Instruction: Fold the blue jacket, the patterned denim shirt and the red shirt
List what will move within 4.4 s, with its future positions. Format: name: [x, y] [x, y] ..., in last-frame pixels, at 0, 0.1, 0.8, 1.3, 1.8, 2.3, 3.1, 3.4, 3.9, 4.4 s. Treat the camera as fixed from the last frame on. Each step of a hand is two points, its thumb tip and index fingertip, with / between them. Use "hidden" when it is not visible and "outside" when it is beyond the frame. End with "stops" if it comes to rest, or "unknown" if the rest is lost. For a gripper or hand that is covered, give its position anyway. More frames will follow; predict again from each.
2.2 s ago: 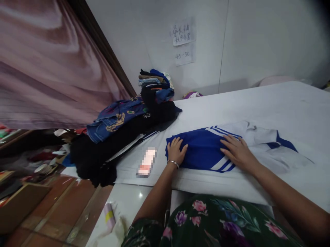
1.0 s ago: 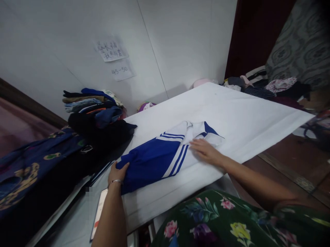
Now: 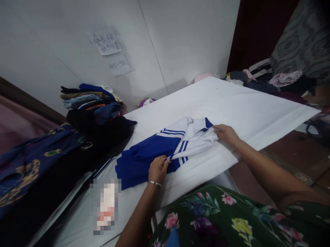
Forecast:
left hand: [167, 159]/[169, 158] [167, 157]/[169, 158] [166, 154]/[166, 163] [171, 157]/[170, 151] [194, 155]/[191, 156] [192, 156]/[191, 158] [193, 160]/[193, 160] [182, 162]/[182, 154] [179, 165]/[178, 156] [178, 164]/[179, 155]
right hand: [215, 130]/[212, 127] [215, 130]/[211, 127] [207, 140]/[199, 135] [207, 139]/[201, 136] [206, 138]/[201, 136] [206, 145]/[197, 140] [206, 150]/[196, 150] [203, 153]/[192, 147] [194, 155]/[186, 147] [204, 132]/[197, 132]

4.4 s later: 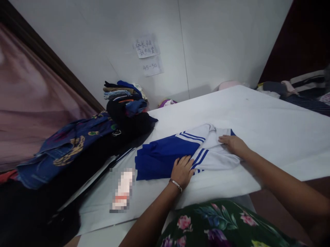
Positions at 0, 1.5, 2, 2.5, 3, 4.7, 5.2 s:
left hand: [193, 170]/[195, 161] [147, 147]/[140, 143] [147, 146]/[139, 142] [160, 143]/[161, 140] [159, 142]/[161, 141] [145, 139]/[142, 137] [146, 145]/[137, 147]
right hand: [226, 143]/[217, 141] [189, 163]/[186, 153] [206, 135]/[201, 132] [208, 126]/[206, 123] [210, 125]/[207, 125] [181, 154]/[179, 143] [176, 161]/[175, 151]

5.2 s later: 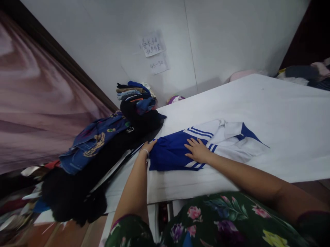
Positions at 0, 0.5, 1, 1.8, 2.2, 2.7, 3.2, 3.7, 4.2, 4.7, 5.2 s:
blue and white jacket: [202, 146] [204, 145] [205, 141] [223, 141] [225, 140] [222, 142] stops
left hand: [157, 140]/[149, 142] [157, 138]/[150, 136] [184, 116]/[175, 106] [215, 125]/[212, 120] [232, 149]/[223, 137] [216, 140]/[207, 132] [216, 141]/[207, 133] [198, 123]/[198, 123] [198, 123]/[198, 124] [207, 124]/[206, 125] [205, 120]/[204, 123]
right hand: [186, 154]/[184, 145] [186, 154]/[184, 145] [198, 123]/[192, 118] [248, 119]/[227, 125] [256, 112]/[247, 114] [222, 136]/[222, 126] [218, 127]/[217, 119] [224, 119]/[224, 120] [221, 119]/[220, 115] [216, 123]/[217, 122] [217, 120]/[218, 121]

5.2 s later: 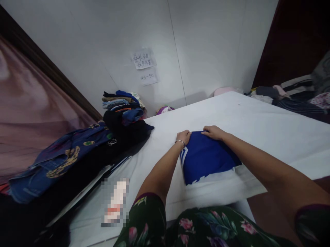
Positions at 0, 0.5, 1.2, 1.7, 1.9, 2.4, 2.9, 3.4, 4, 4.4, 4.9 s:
blue and white jacket: [208, 156] [207, 157] [208, 154] [208, 153] [207, 152] [208, 152] [206, 154] [205, 154] [207, 155] [210, 155] [266, 135]
left hand: [191, 132]/[191, 136] [190, 134]/[190, 135] [190, 147]/[190, 142] [196, 176]/[198, 168] [194, 176]/[197, 172] [195, 175]/[195, 172] [195, 165]/[191, 160] [196, 159]/[190, 150] [183, 146]/[184, 147] [190, 148]/[192, 149] [233, 156]/[225, 152]
right hand: [202, 132]/[203, 133] [202, 132]/[204, 131] [223, 142]/[216, 140] [228, 170]/[220, 164] [227, 165]/[222, 165] [227, 166]/[226, 168] [225, 164]/[219, 156] [213, 150]/[213, 141] [220, 141]/[224, 135] [227, 143]/[223, 132] [285, 120]/[286, 107]

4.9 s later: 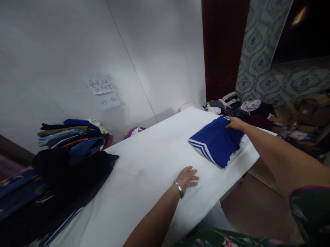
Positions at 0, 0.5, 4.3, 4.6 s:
blue and white jacket: [219, 141] [225, 133] hidden hidden
patterned denim shirt: [13, 191] [13, 191] [13, 191] outside
black garment with white logo: [34, 209] [34, 209] outside outside
left hand: [196, 170]/[192, 166] [195, 171]/[192, 170] [83, 204]/[82, 202] outside/[1, 220]
right hand: [225, 127]/[224, 118] [234, 121]/[234, 114] unknown

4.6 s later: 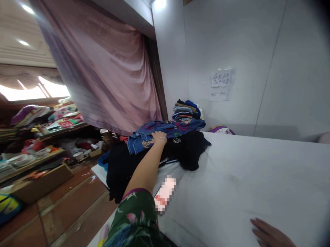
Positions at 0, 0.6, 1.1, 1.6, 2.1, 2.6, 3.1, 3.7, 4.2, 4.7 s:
patterned denim shirt: [159, 132] [185, 123] [250, 183] [280, 207] [278, 217] [279, 222] [247, 212] [255, 216] [257, 215] [262, 220]
left hand: [167, 136]/[167, 135] [190, 98]/[190, 103] [287, 171]/[283, 177] outside [247, 168]/[234, 156] [241, 179]/[242, 178] [200, 184]/[202, 184] [200, 190]/[204, 188] [209, 181]/[206, 174] [226, 165]/[224, 164]

